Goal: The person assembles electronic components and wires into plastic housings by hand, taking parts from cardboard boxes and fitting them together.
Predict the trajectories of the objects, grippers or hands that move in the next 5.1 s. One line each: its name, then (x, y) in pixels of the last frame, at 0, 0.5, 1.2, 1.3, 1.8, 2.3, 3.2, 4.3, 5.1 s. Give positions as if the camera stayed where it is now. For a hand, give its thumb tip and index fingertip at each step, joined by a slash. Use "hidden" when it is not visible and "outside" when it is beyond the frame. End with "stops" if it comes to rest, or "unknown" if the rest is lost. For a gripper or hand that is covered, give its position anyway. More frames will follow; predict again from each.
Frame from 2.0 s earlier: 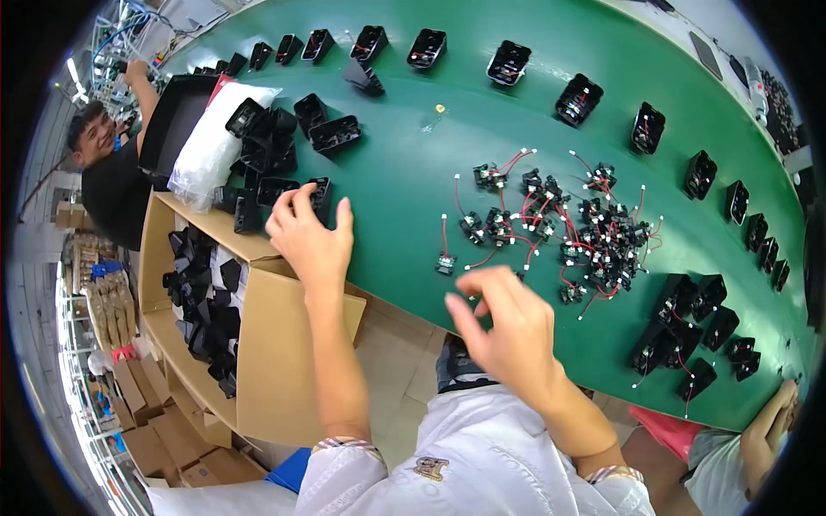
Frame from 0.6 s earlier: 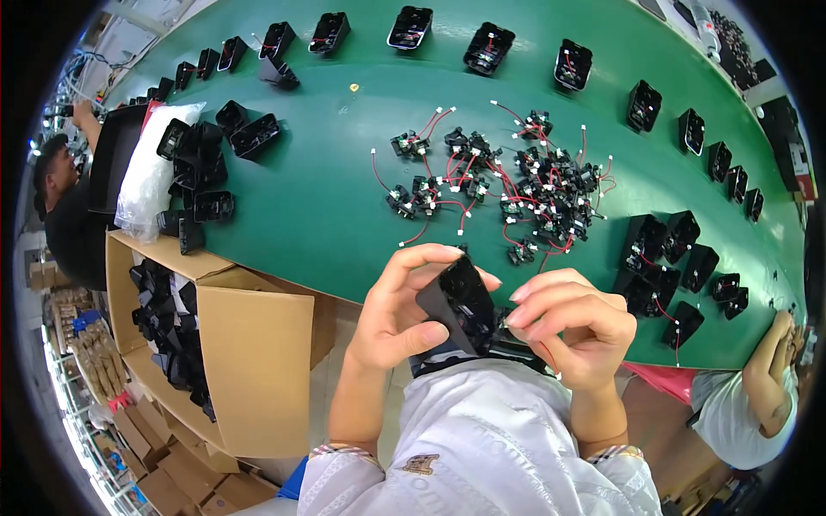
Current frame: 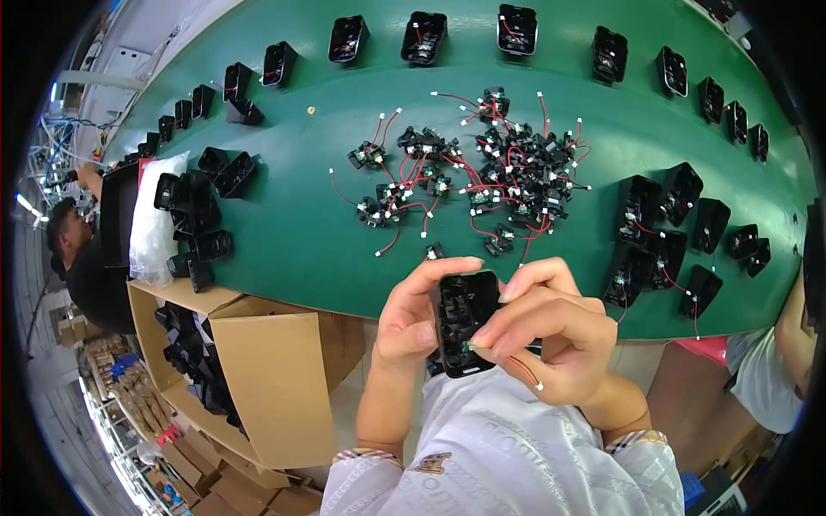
black plastic housing: (466, 320) (474, 315) (499, 313) (513, 316) (533, 304) (530, 318) (782, 168) (763, 146) (763, 146)
black plastic housing: (214, 244) (214, 244) (214, 244) (214, 244) (214, 244) (214, 244) (214, 244) (214, 244) (295, 235)
small circuit module with red wire: (434, 253) (434, 253) (434, 253) (434, 253) (434, 253) (434, 253) (434, 253) (434, 253) (414, 298)
left hand: (426, 338)/(473, 260) (428, 333)/(476, 258) (492, 351)/(498, 257) (508, 361)/(505, 257) (520, 325)/(501, 248) (507, 342)/(493, 265) (232, 250)/(228, 237) (254, 239)/(231, 228) (333, 264)/(274, 232)
right hand: (488, 350)/(494, 347) (498, 341)/(498, 342) (513, 369)/(516, 328) (523, 380)/(523, 331) (565, 353)/(536, 312) (578, 347)/(527, 313) (774, 185)/(780, 178) (706, 300)/(708, 272) (440, 301)/(429, 278)

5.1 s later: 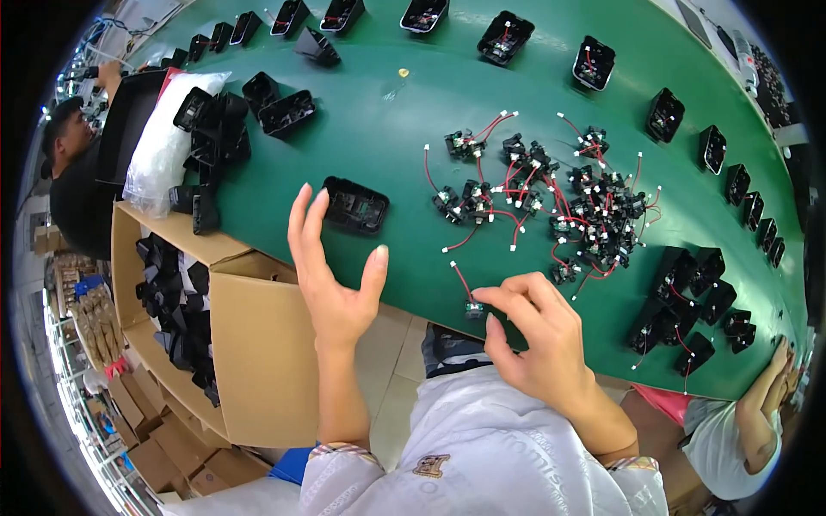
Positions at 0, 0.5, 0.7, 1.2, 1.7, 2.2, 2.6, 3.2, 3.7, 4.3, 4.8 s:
black plastic housing: (355, 205) (397, 236) (453, 265) (514, 339) (523, 342) (525, 337) (531, 333) (561, 347) (553, 366) (693, 409) (787, 254)
black plastic housing: (287, 112) (287, 112) (287, 112) (287, 112) (287, 112) (287, 112) (287, 112) (287, 112) (287, 112) (287, 112) (270, 140)
small circuit module with red wire: (475, 308) (494, 308) (520, 302) (521, 358) (527, 365) (540, 360) (531, 351) hidden hidden hidden hidden
left hand: (384, 249)/(327, 195) (422, 256)/(382, 208) (461, 295)/(451, 235) (498, 377)/(498, 280) (502, 391)/(510, 285) (504, 383)/(514, 284) (511, 380)/(522, 281) (552, 378)/(571, 300) (567, 413)/(558, 323) (352, 199)/(339, 175) (288, 134)/(256, 126)
right hand: (490, 315)/(492, 291) (500, 314)/(502, 308) (535, 312)/(533, 306) (532, 356)/(536, 360) (523, 364)/(540, 362) (534, 361)/(549, 351) (525, 355)/(545, 350) (558, 399)/(553, 358) (588, 378)/(524, 347) (683, 419)/(702, 358) (771, 267)/(779, 253)

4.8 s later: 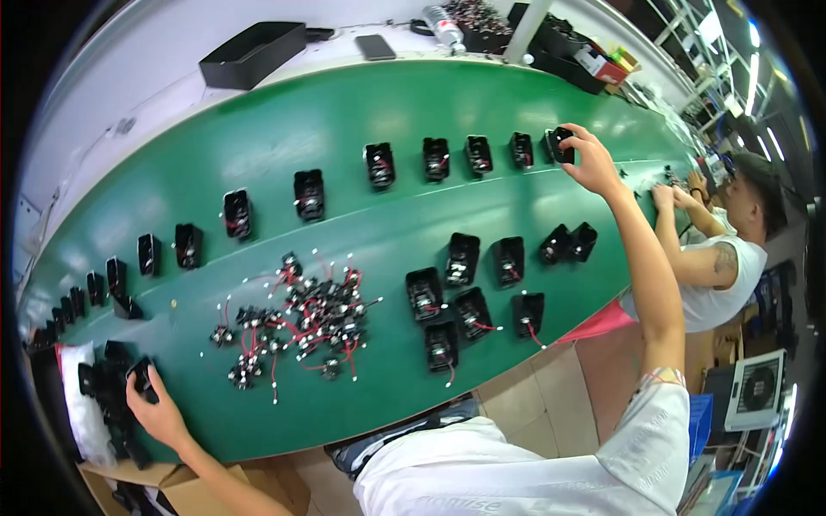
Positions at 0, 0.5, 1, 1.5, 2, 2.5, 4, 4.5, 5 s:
black plastic housing: (560, 144) (579, 146) (563, 153) stops
black plastic housing: (143, 379) (155, 388) (157, 384) (206, 438) (327, 426) (337, 428) (348, 432) (358, 420) (365, 421)
small circuit module with red wire: (330, 369) (330, 369) (330, 369) (330, 369) (341, 383) (360, 381) (358, 415) (349, 429) (359, 427)
left hand: (149, 370)/(130, 372) (163, 378)/(139, 375) (167, 375)/(140, 370) (239, 432)/(190, 421) (366, 433)/(311, 403) (384, 443)/(325, 408) (384, 476)/(358, 406) (399, 434)/(336, 392) (403, 435)/(349, 394)
right hand: (568, 165)/(565, 148) (584, 162)/(579, 150) (594, 161)/(584, 138) (391, 423)/(373, 410) (352, 388)/(337, 370) (368, 388)/(363, 375) (378, 418)/(378, 415) (371, 431)/(375, 419) (382, 421)/(364, 417)

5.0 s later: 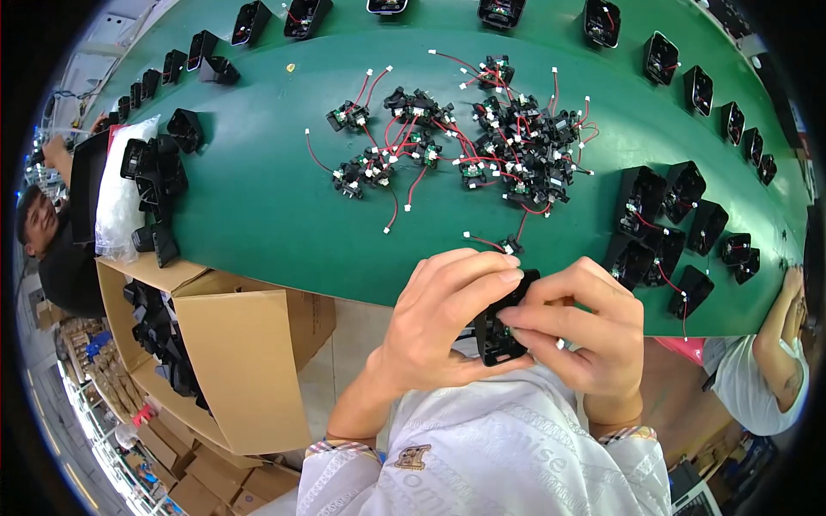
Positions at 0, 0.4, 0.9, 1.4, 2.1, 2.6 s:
black plastic housing: (503, 319) (506, 310) (503, 300) (501, 307) (514, 330) (656, 358)
small circuit module with red wire: (508, 330) (525, 322) (510, 323) (510, 326) hidden hidden
left hand: (529, 354)/(514, 275) (533, 352)/(504, 256) (525, 366)/(496, 247) (515, 381)/(521, 247) (550, 398)/(524, 291) (325, 311)/(319, 235)
right hand: (522, 328)/(515, 315) (526, 330)/(539, 309) (509, 324)/(523, 315) (514, 331)/(520, 318) (549, 372)/(529, 346) (655, 395)/(669, 358)

